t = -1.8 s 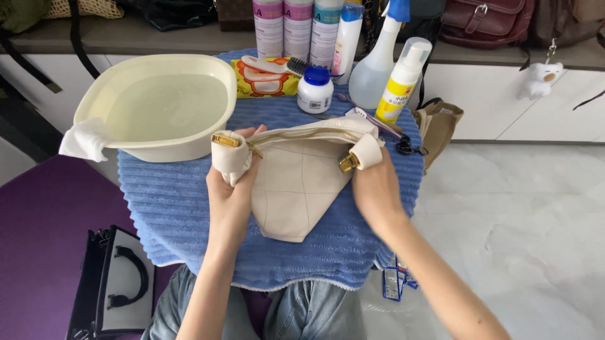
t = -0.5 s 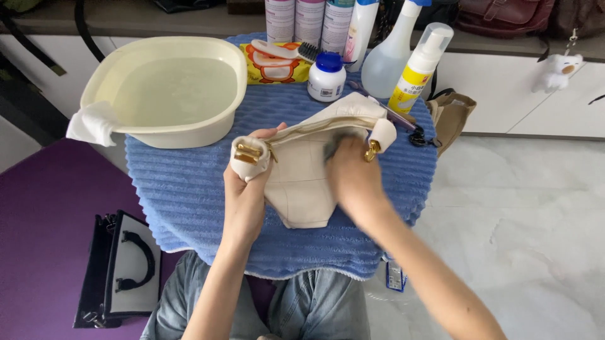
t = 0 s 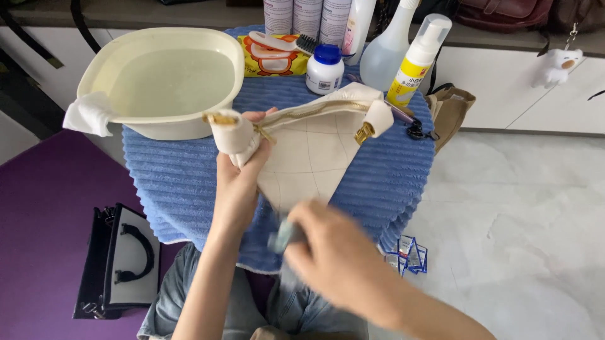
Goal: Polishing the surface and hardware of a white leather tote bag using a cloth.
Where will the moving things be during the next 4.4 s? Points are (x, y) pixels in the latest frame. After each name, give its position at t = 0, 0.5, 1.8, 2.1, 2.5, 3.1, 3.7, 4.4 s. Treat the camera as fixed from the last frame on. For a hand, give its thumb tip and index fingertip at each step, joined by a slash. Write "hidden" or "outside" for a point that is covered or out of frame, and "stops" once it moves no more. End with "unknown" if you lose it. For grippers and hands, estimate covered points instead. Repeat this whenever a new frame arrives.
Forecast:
white quilted leather bag: (307, 156) (310, 149) (358, 140) (348, 150) (327, 141) (330, 140) (325, 140) (326, 151)
grey and green cloth: (286, 241) (261, 153) (432, 170) (418, 171) (447, 162) (465, 116) (415, 141) (445, 188)
left hand: (269, 139)/(263, 120) (237, 129)/(242, 98) (318, 43)/outside (321, 54)/outside (453, 129)/(438, 103) (429, 118)/(420, 108) (402, 119)/(413, 112) (389, 116)/(402, 108)
right hand: (292, 242)/(291, 238) (257, 191)/(262, 145) (491, 86)/(460, 100) (459, 91)/(433, 111) (559, 108)/(484, 92) (439, 153)/(433, 152) (412, 146)/(438, 101) (459, 199)/(455, 239)

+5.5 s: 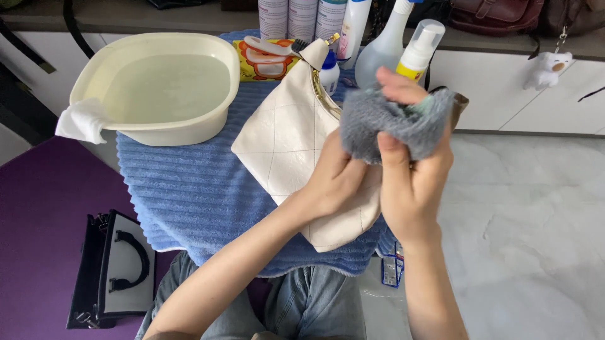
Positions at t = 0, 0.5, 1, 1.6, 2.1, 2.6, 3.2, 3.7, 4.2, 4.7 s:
white quilted leather bag: (304, 161) (302, 162) (302, 166) (303, 165) (328, 169) (308, 162) (296, 148) (317, 133) (317, 147) (307, 135)
grey and green cloth: (395, 123) (423, 138) (454, 126) (405, 140) (454, 123) (493, 139) (341, 178) (366, 210) (430, 163) (351, 231)
left hand: (376, 135)/(398, 111) (376, 132)/(403, 116) (375, 131)/(388, 115) (383, 147)/(391, 129) (326, 122)/(323, 113) (398, 151)/(402, 129) (367, 119)/(371, 95) (394, 140)/(396, 108) (396, 151)/(413, 118) (381, 158)/(396, 129)
right hand: (389, 130)/(389, 97) (434, 120)/(438, 114) (473, 152)/(416, 84) (410, 147)/(440, 93) (482, 119)/(419, 127) (430, 109)/(408, 110) (346, 183)/(341, 187) (379, 202)/(391, 182) (397, 165)/(403, 142) (365, 225)/(371, 194)

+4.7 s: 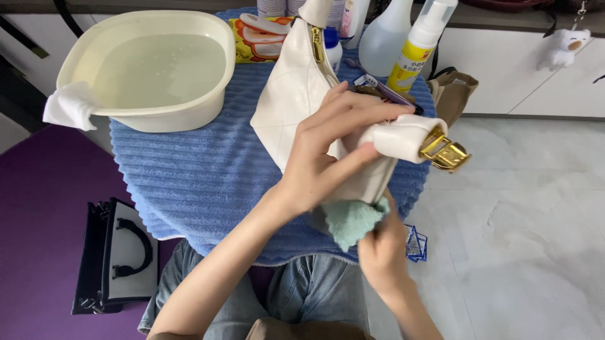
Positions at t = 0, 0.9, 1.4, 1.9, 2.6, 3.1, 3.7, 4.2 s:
white quilted leather bag: (302, 118) (316, 126) (318, 127) (342, 145) (330, 142) (326, 126) (325, 142) (325, 125)
grey and green cloth: (352, 220) (402, 183) (412, 200) (393, 164) (428, 119) (291, 177) (382, 153) (293, 183)
left hand: (384, 143)/(401, 111) (418, 153)/(429, 121) (427, 135)/(420, 113) (329, 106)/(306, 63) (276, 121)/(271, 126) (267, 121)/(264, 119) (269, 123)/(267, 120) (264, 118)/(259, 118)
right hand: (366, 214)/(373, 182) (380, 176)/(397, 172) (446, 203)/(437, 159) (420, 150)/(445, 130) (430, 126)/(468, 86) (277, 166)/(320, 141) (385, 141)/(422, 119) (281, 201)/(298, 185)

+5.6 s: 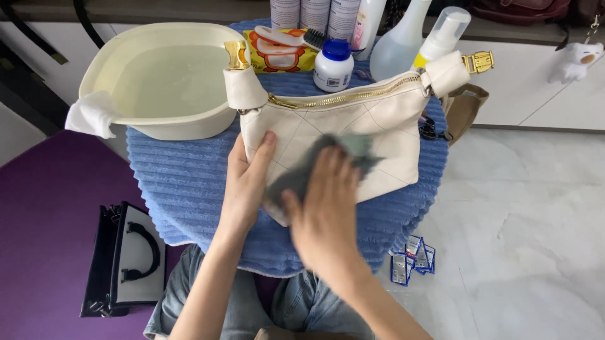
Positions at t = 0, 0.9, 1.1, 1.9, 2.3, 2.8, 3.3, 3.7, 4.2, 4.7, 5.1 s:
white quilted leather bag: (336, 137) (323, 152) (326, 153) (338, 142) (320, 157) (334, 138) (326, 139) (325, 141) (318, 149) (322, 138) (340, 137)
grey and green cloth: (317, 168) (360, 129) (384, 135) (296, 144) (373, 132) (303, 169) (270, 119) (297, 199) (379, 137) (307, 182) (291, 154)
left hand: (269, 135)/(274, 128) (259, 134)/(273, 127) (259, 133)/(274, 128) (262, 134)/(277, 130) (257, 139)/(272, 140) (228, 129)/(269, 112) (197, 157)/(267, 122) (277, 155)/(273, 127) (262, 149)/(254, 123) (277, 148)/(267, 117) (269, 150)/(268, 119)
right hand: (285, 191)/(326, 151) (342, 137)/(371, 103) (374, 140)/(404, 117) (279, 163)/(300, 134) (361, 134)/(385, 120) (276, 199)/(301, 166) (244, 157)/(276, 110) (291, 226)/(298, 187) (373, 137)/(406, 126) (290, 198)/(319, 170) (276, 163)/(301, 133)

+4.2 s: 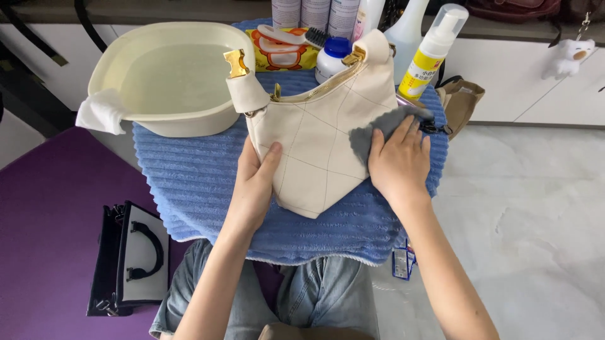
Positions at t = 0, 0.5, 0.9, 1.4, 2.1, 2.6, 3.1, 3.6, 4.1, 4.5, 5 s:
white quilted leather bag: (326, 142) (330, 131) (347, 130) (326, 147) (387, 132) (346, 118) (342, 142) (326, 140) (334, 141) (318, 147) (329, 147)
grey and green cloth: (383, 130) (316, 174) (300, 147) (368, 104) (471, 147) (378, 176) (353, 193) (339, 184) (330, 210) (317, 150) (345, 200)
left hand: (272, 142)/(263, 117) (288, 140)/(275, 111) (279, 143)/(277, 113) (273, 144)/(277, 116) (289, 86)/(281, 70) (366, 159)/(365, 117) (351, 163)/(330, 109) (335, 180)/(310, 129) (321, 188)/(308, 137) (306, 202)/(307, 176) (334, 194)/(311, 185)
right hand: (377, 131)/(409, 120) (300, 190)/(326, 163) (287, 155)/(309, 127) (363, 97)/(385, 68) (483, 96)/(482, 109) (379, 182)/(371, 148) (367, 195)/(349, 149) (337, 149)/(334, 105) (343, 219)/(336, 164) (313, 127)/(312, 99) (352, 193)/(344, 147)

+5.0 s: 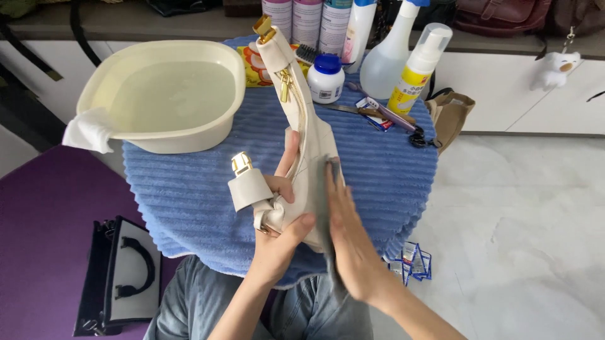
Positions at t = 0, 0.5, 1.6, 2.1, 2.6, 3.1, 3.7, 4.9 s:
white quilted leather bag: (307, 165) (298, 165) (304, 166) (312, 168) (298, 170) (290, 141) (302, 164) (319, 157)
grey and green cloth: (326, 217) (284, 118) (327, 208) (314, 243) (359, 195) (313, 230) (369, 177) (353, 200)
left hand: (311, 212)/(290, 203) (316, 232)/(306, 192) (309, 236)/(290, 156) (314, 230)/(294, 145) (304, 222)/(291, 186) (341, 223)/(290, 155) (337, 221)/(290, 162) (252, 114)/(261, 91)
right hand: (331, 211)/(327, 163) (292, 129)/(285, 97) (327, 206)/(317, 171) (323, 240)/(310, 167) (375, 172)/(357, 140) (308, 190)/(286, 183) (404, 146)/(368, 134) (413, 168)/(378, 137)

